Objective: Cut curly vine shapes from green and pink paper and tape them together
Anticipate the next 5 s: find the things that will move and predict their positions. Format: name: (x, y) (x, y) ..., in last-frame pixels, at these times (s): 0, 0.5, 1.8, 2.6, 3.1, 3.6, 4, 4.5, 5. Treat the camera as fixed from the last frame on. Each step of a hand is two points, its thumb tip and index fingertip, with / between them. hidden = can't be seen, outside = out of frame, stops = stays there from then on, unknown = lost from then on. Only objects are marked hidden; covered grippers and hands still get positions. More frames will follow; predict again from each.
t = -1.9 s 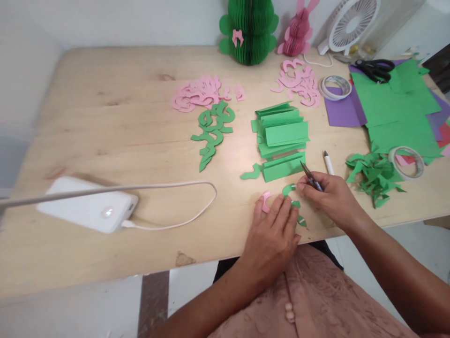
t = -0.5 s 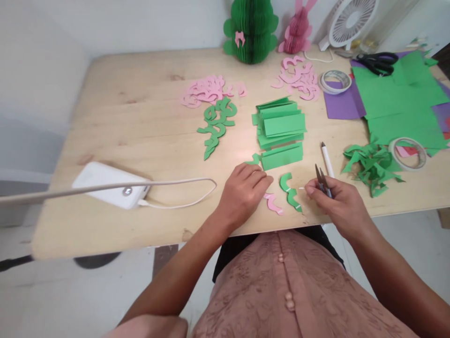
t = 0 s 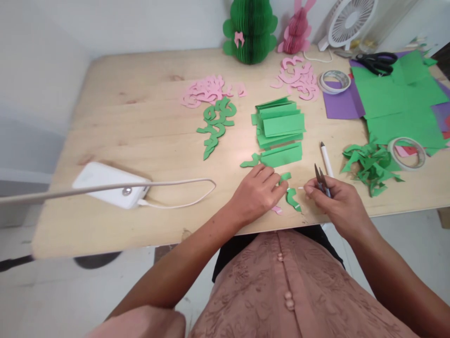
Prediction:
small thread snips: (322, 182) (322, 181) (308, 181) (301, 180) (303, 178) (303, 178) (301, 177) stops
green paper vine with tape strips: (290, 193) (291, 193) (292, 202) stops
pink paper vine: (276, 209) (276, 209) (264, 190) (261, 186) stops
thin white tape strip: (301, 188) (301, 187) (290, 187) (286, 188) stops
left hand: (283, 187)/(283, 185) (285, 187)/(281, 187) (291, 226)/(294, 209) (293, 220)/(294, 206) stops
right hand: (304, 187)/(307, 191) (304, 187)/(307, 190) (294, 188)/(296, 192) (290, 186)/(293, 192) stops

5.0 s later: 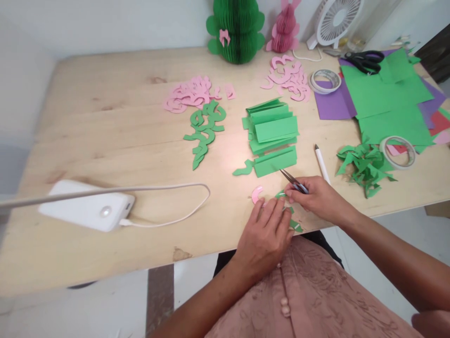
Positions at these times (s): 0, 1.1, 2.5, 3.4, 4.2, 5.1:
small thread snips: (295, 183) (296, 182) (296, 182) (296, 182) (296, 182) (307, 189)
right hand: (285, 191)/(287, 200) (285, 190)/(287, 199) (285, 190)/(288, 200) (285, 191)/(290, 201) (286, 191)/(290, 201) (295, 192)/(286, 188)

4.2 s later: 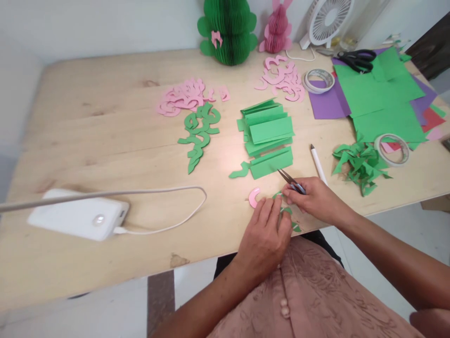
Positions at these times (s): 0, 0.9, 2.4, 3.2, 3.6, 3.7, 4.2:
small thread snips: (292, 183) (304, 190) (300, 201) (317, 215) (315, 218) stops
pink paper vine: (254, 198) (254, 198) (255, 198) (262, 226) stops
left hand: (287, 227)/(287, 215) (288, 228)/(285, 219) (291, 227)/(286, 212) (260, 223)/(264, 228) (274, 212)/(277, 209) (277, 209)/(279, 206) (276, 226)/(281, 215)
right hand: (283, 192)/(288, 202) (292, 192)/(283, 189) (294, 204)/(284, 183) (301, 216)/(301, 219) (300, 218)/(297, 217) (301, 218)/(297, 216) (303, 219)/(298, 214)

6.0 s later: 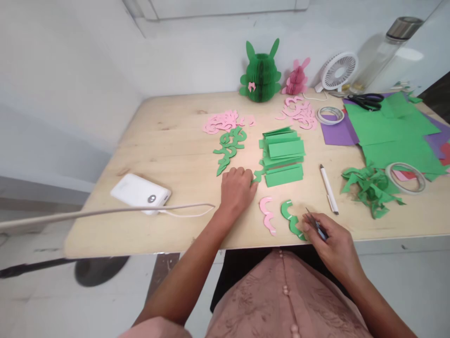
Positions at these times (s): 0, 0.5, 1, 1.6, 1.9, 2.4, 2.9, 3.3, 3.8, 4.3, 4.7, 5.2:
small thread snips: (318, 226) (318, 225) (320, 225) (323, 225) (323, 226) (323, 225) (334, 221) (341, 225) (315, 231) (305, 232) (345, 221) (360, 219)
plain green paper vine: (258, 176) (248, 174) stops
left hand: (253, 183)/(251, 183) (251, 191)/(251, 191) (273, 207)/(279, 207) (268, 202)/(271, 206) (280, 208)/(284, 209) (288, 209)/(286, 209) (286, 207)/(284, 211) (268, 215)/(275, 208) (259, 222)/(266, 209) (260, 219)/(269, 207) (267, 214)/(274, 208) (280, 214)/(285, 205)
right hand: (303, 225)/(302, 220) (303, 224)/(302, 220) (306, 222)/(303, 218) (308, 222)/(305, 219) (308, 222)/(305, 220) (309, 221)/(305, 220) (320, 220)/(317, 217) (326, 221)/(323, 217) (302, 228)/(297, 224) (294, 232)/(287, 226) (329, 218)/(326, 214) (343, 214)/(341, 211)

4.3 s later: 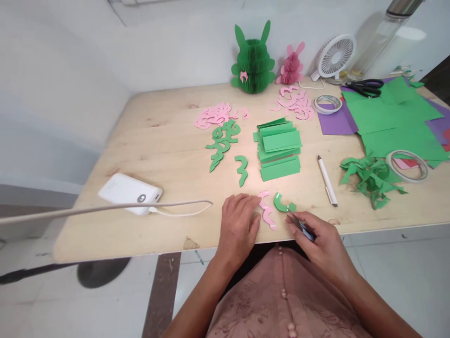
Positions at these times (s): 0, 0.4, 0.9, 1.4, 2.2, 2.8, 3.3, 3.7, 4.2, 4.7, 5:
small thread snips: (303, 226) (345, 213) (360, 211) (346, 214) (318, 218) (312, 216) (308, 218) (310, 218) (311, 217) (315, 219) (303, 227)
left hand: (256, 215)/(264, 202) (262, 210)/(269, 202) (276, 209)/(282, 199) (276, 196)/(284, 191) (267, 206)/(275, 193) (273, 213)/(280, 204) (274, 213)/(276, 211) (271, 211)/(274, 205) (268, 210)/(274, 204) (261, 208)/(270, 201) (269, 204)/(275, 200)
right hand: (291, 227)/(284, 221) (328, 210)/(325, 207) (342, 206)/(341, 203) (329, 211)/(326, 207) (309, 221)/(304, 212) (304, 219)/(301, 211) (301, 222)/(297, 214) (301, 221)/(298, 213) (301, 220)/(299, 211) (303, 221)/(299, 212) (293, 227)/(288, 220)

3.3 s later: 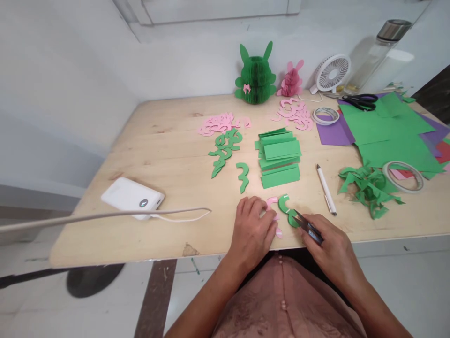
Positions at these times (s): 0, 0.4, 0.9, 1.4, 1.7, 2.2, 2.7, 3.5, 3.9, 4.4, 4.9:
small thread snips: (308, 226) (310, 226) (310, 225) (315, 227) (303, 235) (304, 233) (305, 232) (302, 227) (300, 225) (299, 221) (301, 219)
left hand: (274, 220)/(276, 219) (271, 219)/(274, 212) (268, 217)/(274, 211) (262, 215)/(270, 208) (269, 211)/(275, 207) (266, 210)/(265, 214) (264, 213)/(266, 213) (264, 209)/(263, 213) (265, 209)/(264, 213) (269, 214)/(267, 218) (270, 216)/(274, 211)
right hand: (300, 230)/(297, 221) (301, 229)/(298, 221) (301, 228)/(298, 219) (302, 229)/(298, 220) (293, 235)/(288, 227) (294, 234)/(288, 226) (293, 232)/(287, 225) (290, 228)/(285, 222) (288, 225)/(285, 218) (286, 223)/(284, 215) (288, 219)/(284, 215)

